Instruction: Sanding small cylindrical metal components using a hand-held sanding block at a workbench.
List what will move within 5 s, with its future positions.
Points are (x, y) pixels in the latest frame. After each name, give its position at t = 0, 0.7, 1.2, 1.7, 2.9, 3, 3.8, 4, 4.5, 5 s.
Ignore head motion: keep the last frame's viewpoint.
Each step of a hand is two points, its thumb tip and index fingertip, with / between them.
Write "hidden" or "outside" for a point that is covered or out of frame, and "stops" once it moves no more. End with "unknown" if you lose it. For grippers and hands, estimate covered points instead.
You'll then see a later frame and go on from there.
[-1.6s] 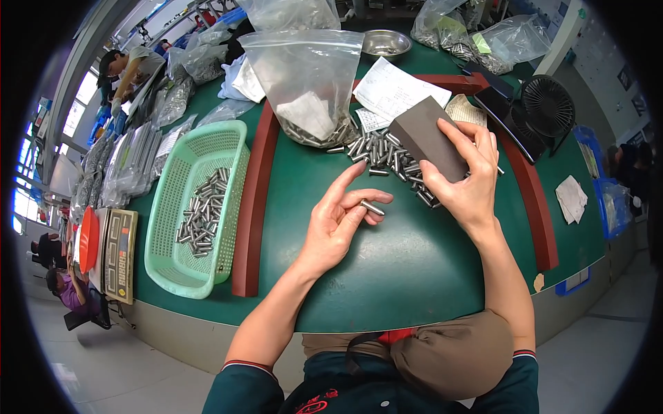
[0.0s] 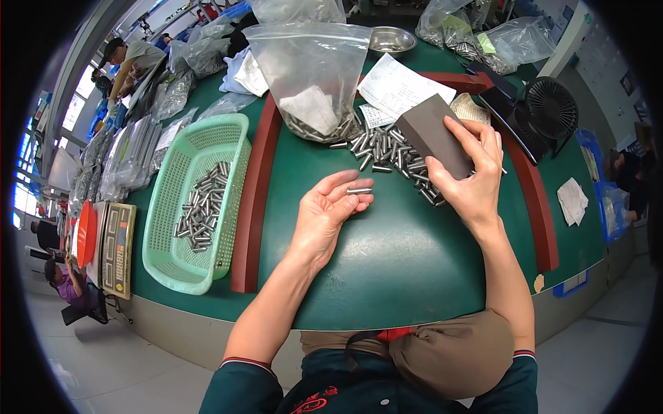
dark gray sanding block: (436, 139) (434, 139) (435, 140) hidden (400, 167) (367, 203) (397, 155) (389, 163) (412, 153) (413, 153)
small metal cylinder: (359, 191) (353, 195) (354, 195) (354, 192) (369, 195) (369, 196) (369, 199) (371, 201) (356, 196) (348, 186)
left hand: (356, 194)/(353, 172) (361, 201)/(352, 165) (354, 197)/(345, 161) (356, 196)/(357, 182) (360, 202)/(368, 195) (360, 208)/(359, 198) (366, 206)/(368, 195) (369, 208)/(369, 200) (362, 201)/(364, 188) (349, 197)/(354, 173)

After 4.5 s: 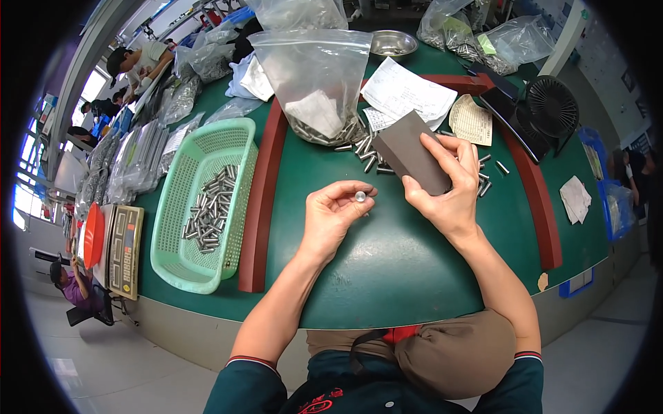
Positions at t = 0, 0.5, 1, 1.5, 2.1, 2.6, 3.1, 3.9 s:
dark gray sanding block: (414, 154) (415, 154) (416, 153) (414, 154) (373, 199) (378, 194) (382, 191) (366, 210)
small metal cylinder: (360, 197) (353, 187) (355, 180) (356, 183) hidden hidden hidden hidden
left hand: (367, 202)/(368, 189) (354, 197)/(358, 175) (344, 179)/(355, 165) (353, 189)/(359, 177) (357, 202)/(361, 192) (360, 207)/(365, 200) (364, 215)/(364, 210) (356, 210)/(355, 196)
right hand: (410, 181)/(422, 136) (412, 178)/(422, 136) (413, 178)/(424, 136) (411, 181)/(421, 138) (377, 233)/(375, 180) (377, 230)/(380, 177) (380, 227)/(388, 176) (365, 244)/(365, 195)

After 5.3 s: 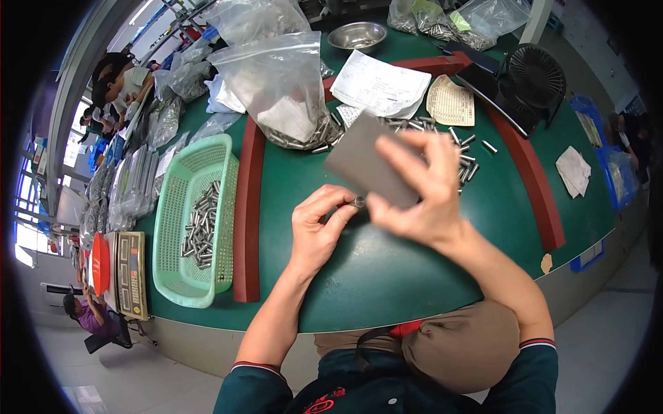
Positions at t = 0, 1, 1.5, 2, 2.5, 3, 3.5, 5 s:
dark gray sanding block: (374, 161) (385, 154) (394, 149) (380, 156) (391, 146) (373, 155) (367, 168) (361, 180)
small metal cylinder: (359, 203) (355, 199) (359, 202) (358, 197) (348, 192) (357, 197) (359, 205) hidden
left hand: (346, 213)/(347, 208) (353, 205)/(349, 199) (354, 205)/(353, 198) (355, 201)/(352, 195) (347, 199)/(349, 193) (354, 206)/(361, 201) (349, 212)/(358, 207) (349, 214)/(359, 211)
right hand: (381, 194)/(382, 142) (390, 185)/(395, 134) (393, 172)/(401, 130) (382, 185)/(387, 134) (391, 177)/(400, 127) (383, 189)/(383, 136) (371, 205)/(371, 153) (370, 219)/(363, 161)

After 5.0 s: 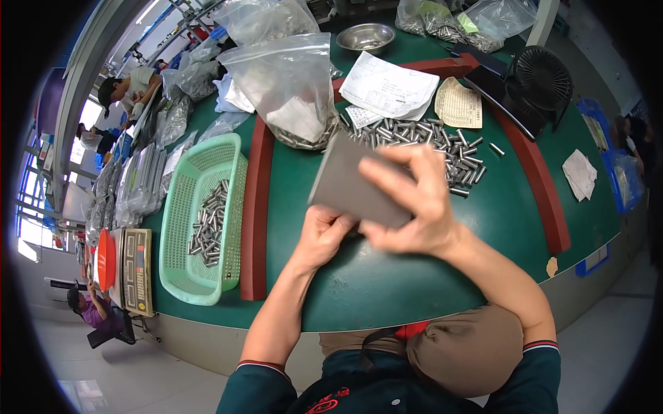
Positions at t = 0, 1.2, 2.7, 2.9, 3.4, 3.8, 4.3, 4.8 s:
dark gray sanding block: (362, 183) (393, 146) (427, 124) (425, 124) (430, 121) (433, 116) (429, 118) (426, 120)
small metal cylinder: hidden (362, 206) (345, 194) (345, 193) (209, 205) hidden hidden hidden
small metal cylinder: hidden (369, 168) (369, 168) (369, 168) (369, 168) (369, 168) (370, 168) (334, 186)
left hand: (351, 216)/(361, 213) (357, 207)/(363, 203) (345, 202)/(341, 190) (346, 203)/(341, 190) (212, 208)/(205, 197) (345, 174)/(343, 163) (360, 172)/(355, 164) (335, 188)/(335, 176)
right hand: (371, 221)/(363, 164) (393, 179)/(401, 129) (421, 147)/(436, 103) (419, 148)/(436, 105) (421, 144)/(439, 102) (425, 139)/(444, 99) (421, 140)/(440, 99) (419, 144)/(436, 104)

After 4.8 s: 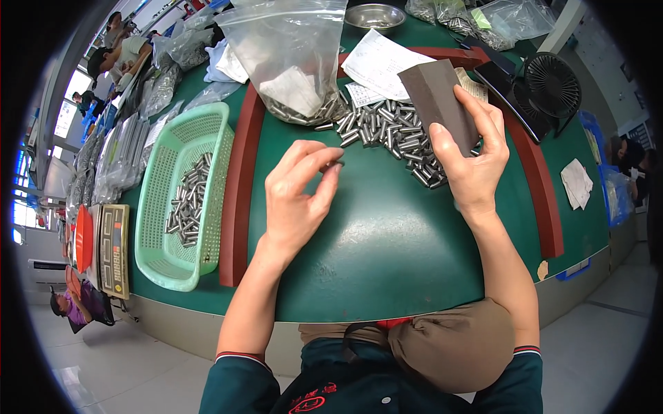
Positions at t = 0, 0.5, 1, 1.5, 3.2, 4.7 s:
dark gray sanding block: (438, 106) (421, 121) (414, 127) (415, 126) stops
left hand: (331, 168)/(333, 155) (320, 174)/(322, 168) (312, 164)/(320, 167) (313, 166)/(323, 165) (322, 167)/(327, 150) (342, 184)/(329, 141)
right hand: (427, 130)/(450, 91) (414, 150)/(432, 103) (410, 158)/(423, 109) (410, 157)/(424, 108) (410, 154)/(425, 107) (412, 151)/(427, 104)

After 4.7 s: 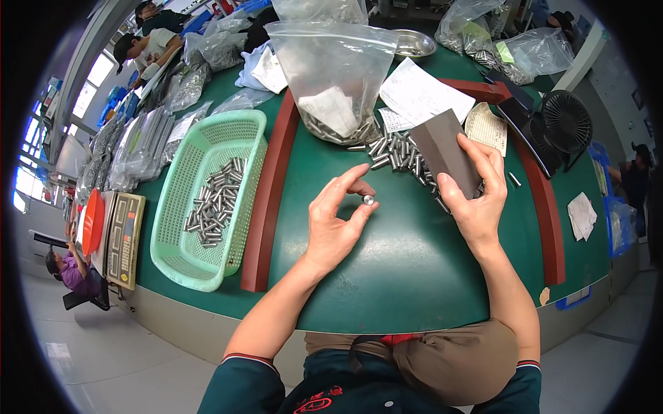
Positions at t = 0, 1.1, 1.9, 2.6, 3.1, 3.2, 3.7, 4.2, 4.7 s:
dark gray sanding block: (446, 155) (431, 163) (388, 195) (424, 160) (422, 162) (422, 162) (380, 207) (380, 205) (430, 161)
small metal cylinder: (368, 200) (368, 201) (374, 206) (379, 212) (375, 201) (374, 199) (377, 203) (381, 207) (385, 212)
left hand: (370, 205)/(364, 164) (372, 206)/(374, 194) (372, 213)/(376, 207) (384, 214)/(384, 205) (377, 206)/(383, 190) (378, 205)/(382, 190) (375, 215)/(380, 211) (380, 218)/(385, 212) (387, 214)/(391, 209)
right hand: (438, 180)/(456, 138) (424, 192)/(441, 148) (388, 229)/(396, 175) (413, 195)/(436, 145) (411, 196)/(433, 148) (410, 197)/(431, 148) (388, 230)/(396, 177) (391, 226)/(401, 173) (417, 197)/(441, 146)

